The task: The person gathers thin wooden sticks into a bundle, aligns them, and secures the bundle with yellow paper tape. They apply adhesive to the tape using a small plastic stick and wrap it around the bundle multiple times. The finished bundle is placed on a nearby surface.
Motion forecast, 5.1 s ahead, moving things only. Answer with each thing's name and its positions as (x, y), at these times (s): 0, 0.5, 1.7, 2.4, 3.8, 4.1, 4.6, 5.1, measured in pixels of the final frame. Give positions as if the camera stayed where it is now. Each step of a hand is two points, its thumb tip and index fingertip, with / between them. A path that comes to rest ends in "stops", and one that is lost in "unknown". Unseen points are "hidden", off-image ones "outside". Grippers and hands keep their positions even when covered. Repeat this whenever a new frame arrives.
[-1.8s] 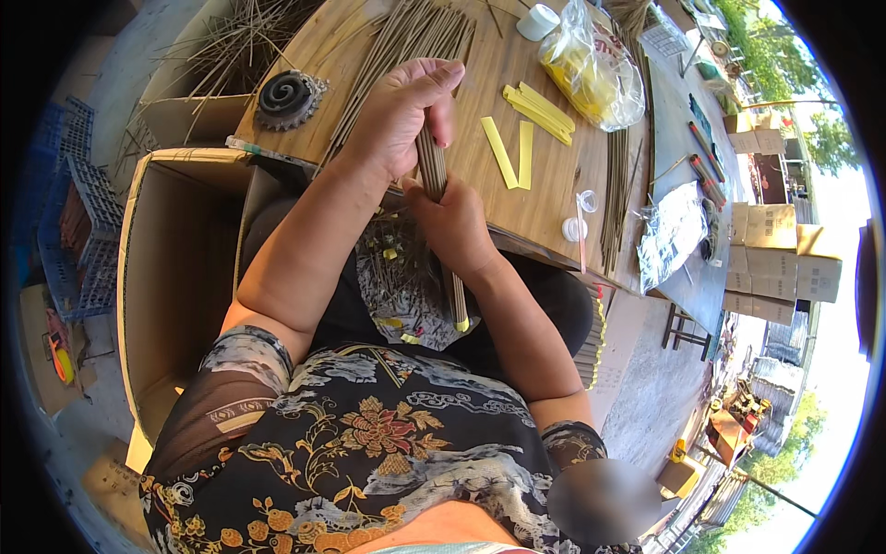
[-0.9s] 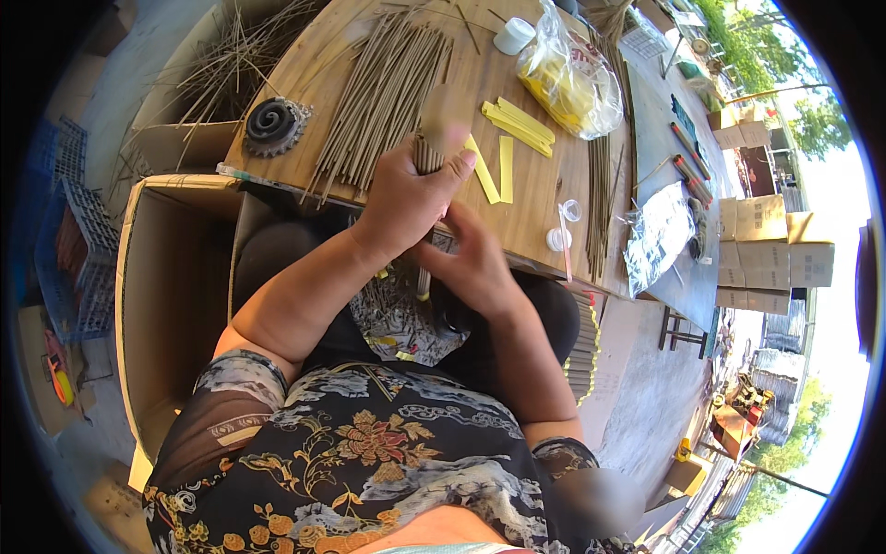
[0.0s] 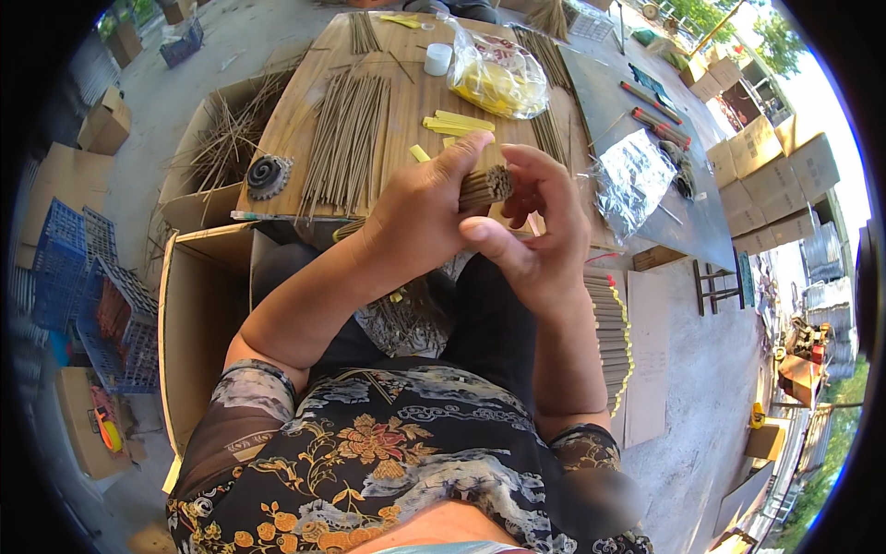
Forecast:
bundle of thin wooden sticks: (475, 193) (458, 298) (288, 331) (279, 347) (365, 310) stops
yellow paper strip: (419, 154) (419, 154) (419, 154) (407, 208) (370, 322) stops
left hand: (487, 195)/(486, 145) (484, 315)/(479, 294) (315, 264)/(330, 287) (306, 263)/(320, 286) (361, 322)/(376, 317) (365, 325)/(380, 315) (358, 325)/(380, 312) (354, 319)/(380, 329)
right hand: (472, 211)/(509, 161) (489, 271)/(492, 269) (383, 198)/(384, 184) (422, 221)/(420, 210) (379, 323)/(386, 341) (373, 326)/(384, 344) (374, 324)/(387, 342) (370, 328)/(390, 320)

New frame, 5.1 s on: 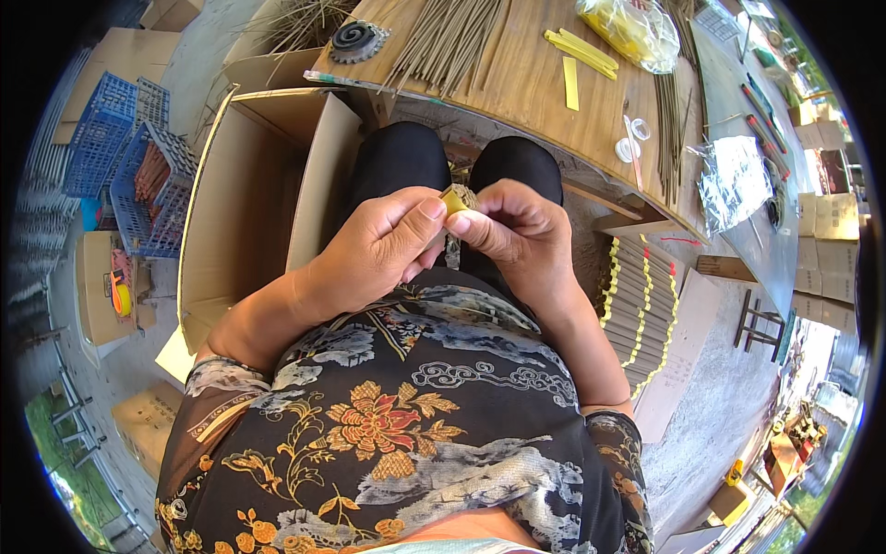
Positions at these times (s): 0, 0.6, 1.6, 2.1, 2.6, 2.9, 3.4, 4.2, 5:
bundle of thin wooden sticks: (457, 199) (459, 192) (488, 249) (433, 297) (429, 302) (431, 294) (465, 216) (406, 284) (427, 222)
yellow paper strip: (453, 204) (441, 178) (456, 232) (477, 266) (478, 304) (488, 293) (457, 216) (467, 247) (490, 185)
left hand: (436, 200)/(460, 223) (441, 211)/(448, 173) (470, 247)/(471, 187) (477, 268)/(497, 215) (481, 253)/(516, 244) (483, 252)/(512, 226) (450, 223)/(464, 210) (447, 219)/(483, 231) (479, 172)/(479, 195)
right hand: (453, 216)/(476, 216) (459, 218)/(456, 218) (483, 271)/(478, 246) (487, 284)/(482, 265) (496, 304)/(485, 287) (535, 315)/(490, 261) (457, 244)/(479, 244) (467, 272)/(474, 216) (609, 152)/(621, 144)

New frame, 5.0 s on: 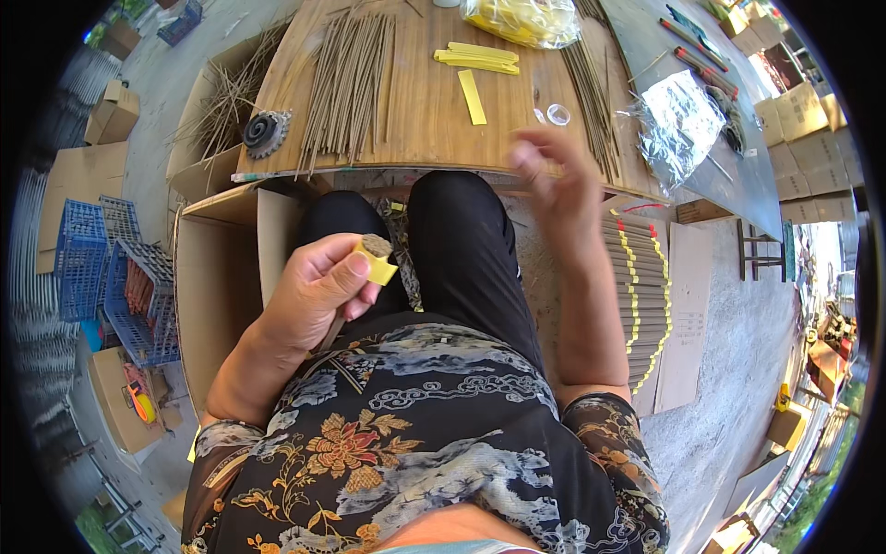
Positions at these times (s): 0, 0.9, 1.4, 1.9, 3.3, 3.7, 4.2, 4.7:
bundle of thin wooden sticks: (339, 312) (291, 299) (281, 329) (271, 345) (271, 310) (301, 305) (319, 323) (314, 353)
yellow paper strip: (375, 266) (308, 189) (287, 204) (261, 226) (275, 201) (344, 212) (355, 250) (349, 276)
small plastic glue spatula: (540, 119) (380, 199) (324, 225) (313, 231) (539, 126) (550, 130) (555, 144) (555, 144)
left hand: (364, 256)/(385, 266) (271, 177)/(318, 196) (243, 202)/(308, 199) (234, 219)/(289, 219) (257, 198)/(293, 195) (340, 201)/(351, 208) (354, 255)/(368, 267) (321, 270)/(357, 293)
right hand: (507, 169)/(523, 151) (415, 253)/(394, 237) (363, 270)/(340, 229) (359, 269)/(331, 233) (542, 162)/(549, 145) (553, 149)/(563, 148) (348, 289)/(344, 227) (354, 307)/(340, 254)

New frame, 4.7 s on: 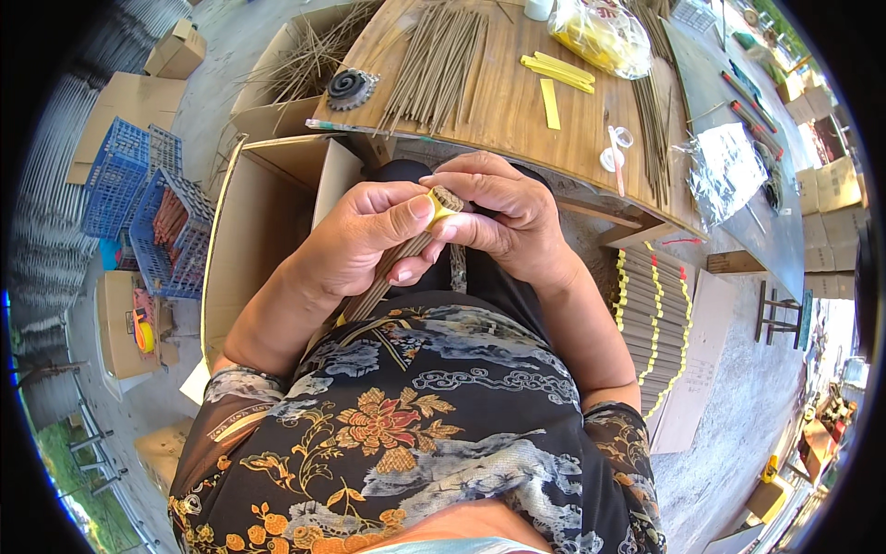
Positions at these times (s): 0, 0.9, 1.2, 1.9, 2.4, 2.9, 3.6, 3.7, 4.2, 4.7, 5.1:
bundle of thin wooden sticks: (383, 277) (393, 279) (390, 278) (368, 141) (439, 109) (662, 328) (633, 384) (630, 388) (625, 385) (629, 376) hidden
yellow paper strip: (440, 209) (443, 221) (443, 224) outside outside (720, 317) (678, 382) (674, 387) (665, 389) hidden hidden
left hand: (422, 192)/(442, 229) (423, 188)/(461, 220) (417, 188)/(474, 204) outside outside (444, 95)/(448, 96) (478, 109)/(474, 107) (482, 109)/(477, 107) (487, 112)/(481, 112) (371, 108)/(370, 120) (284, 219)/(282, 224)
right hand: (436, 241)/(434, 189) (457, 234)/(441, 182) (460, 207)/(445, 172) (390, 216)/(383, 211) (451, 199)/(454, 199) (659, 326)/(648, 324) (635, 369)/(631, 385) (631, 373)/(627, 389) (620, 372)/(617, 383) (640, 373)/(637, 375) (647, 272)/(634, 284)

